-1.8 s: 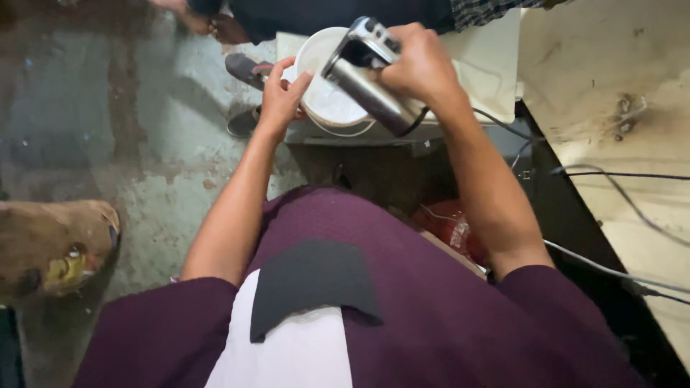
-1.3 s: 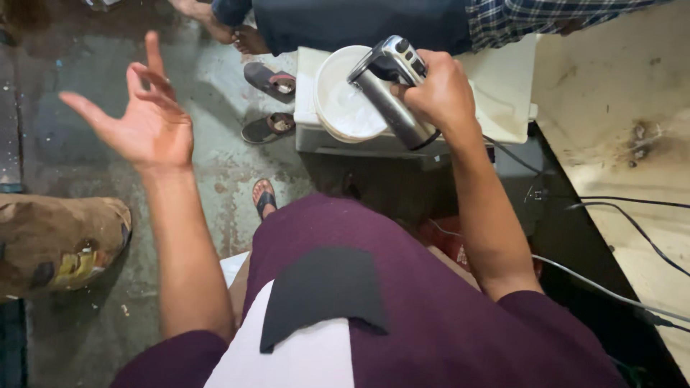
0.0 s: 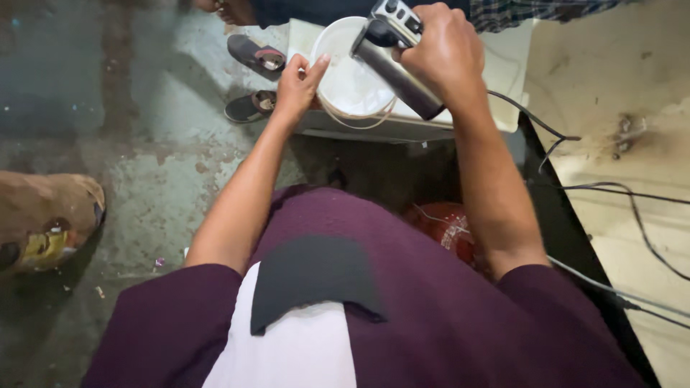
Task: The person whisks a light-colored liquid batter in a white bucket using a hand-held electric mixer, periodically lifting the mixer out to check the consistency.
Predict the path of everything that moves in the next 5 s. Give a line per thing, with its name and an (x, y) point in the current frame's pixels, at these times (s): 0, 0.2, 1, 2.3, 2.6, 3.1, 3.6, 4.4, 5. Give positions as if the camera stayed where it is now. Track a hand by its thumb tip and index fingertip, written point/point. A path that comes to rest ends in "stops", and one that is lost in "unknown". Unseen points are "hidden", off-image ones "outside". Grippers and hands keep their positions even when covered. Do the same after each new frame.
silver and black electric hand mixer: (397, 63) (374, 65) (379, 60) (396, 73) (372, 55) (371, 55) (368, 52) (403, 64) (380, 53)
left hand: (324, 59)/(310, 76) (322, 55)/(311, 70) (328, 54)/(311, 63) (322, 45)/(306, 54) (323, 44)/(307, 49) (325, 44)/(312, 40) stops
right hand: (399, 49)/(404, 28) (383, 58)/(384, 36) (388, 50)/(387, 26) (398, 66)/(406, 37) (385, 45)/(400, 24) (376, 45)/(396, 25) (390, 44)/(396, 27) (402, 50)/(416, 15) (386, 37)/(400, 12)

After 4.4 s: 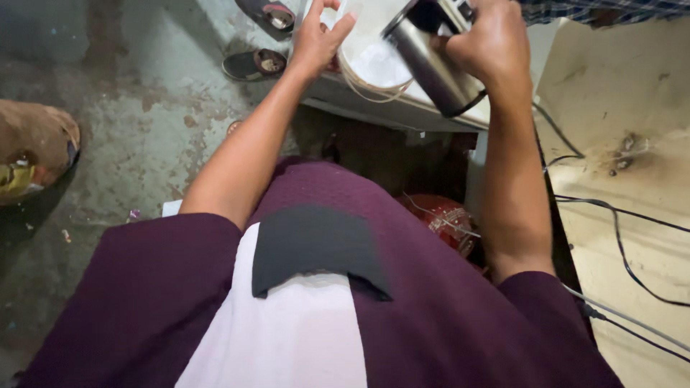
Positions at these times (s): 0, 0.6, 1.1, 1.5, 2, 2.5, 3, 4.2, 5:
silver and black electric hand mixer: (433, 54) (413, 37) (406, 42) (421, 58) (406, 63) (424, 35) (403, 31) (404, 32) (410, 32)
left hand: (354, 16)/(338, 9) (353, 17)/(338, 7) (355, 15)/(342, 7) (354, 17)/(339, 6) (353, 21)/(332, 13) (356, 27)/(336, 13) (357, 30)/(338, 16) outside outside
right hand: (435, 39)/(457, 6) (423, 23)/outside (418, 31)/(437, 5) (427, 51)/(432, 29) (414, 65)/(418, 48) (428, 27)/(440, 14) (410, 17)/outside (414, 19)/(426, 2) (413, 19)/(428, 3)

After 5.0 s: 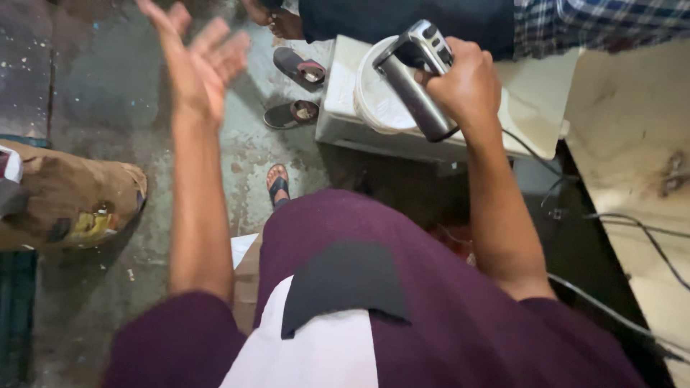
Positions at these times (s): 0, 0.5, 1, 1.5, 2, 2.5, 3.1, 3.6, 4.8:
left hand: (112, 14)/(172, 45) (349, 74)/(335, 48) (358, 92)/(346, 77) (357, 92)/(345, 76) (313, 61)/outside unknown

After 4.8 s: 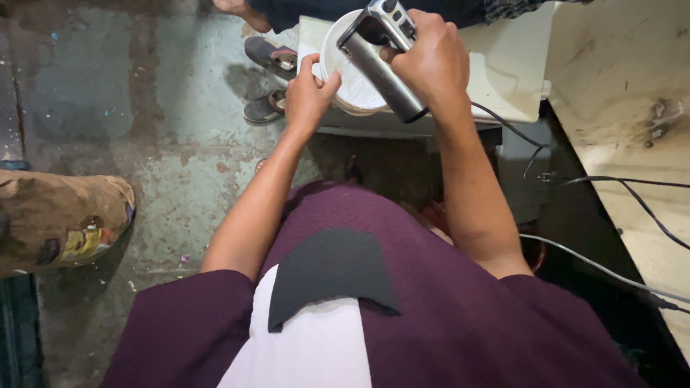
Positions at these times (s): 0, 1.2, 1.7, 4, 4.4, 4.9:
silver and black electric hand mixer: (383, 60) (383, 58) (385, 58) hidden (401, 58) (402, 56)
left hand: (337, 74)/(321, 60) (336, 66)/(289, 15) (331, 66)/(294, 16) unknown

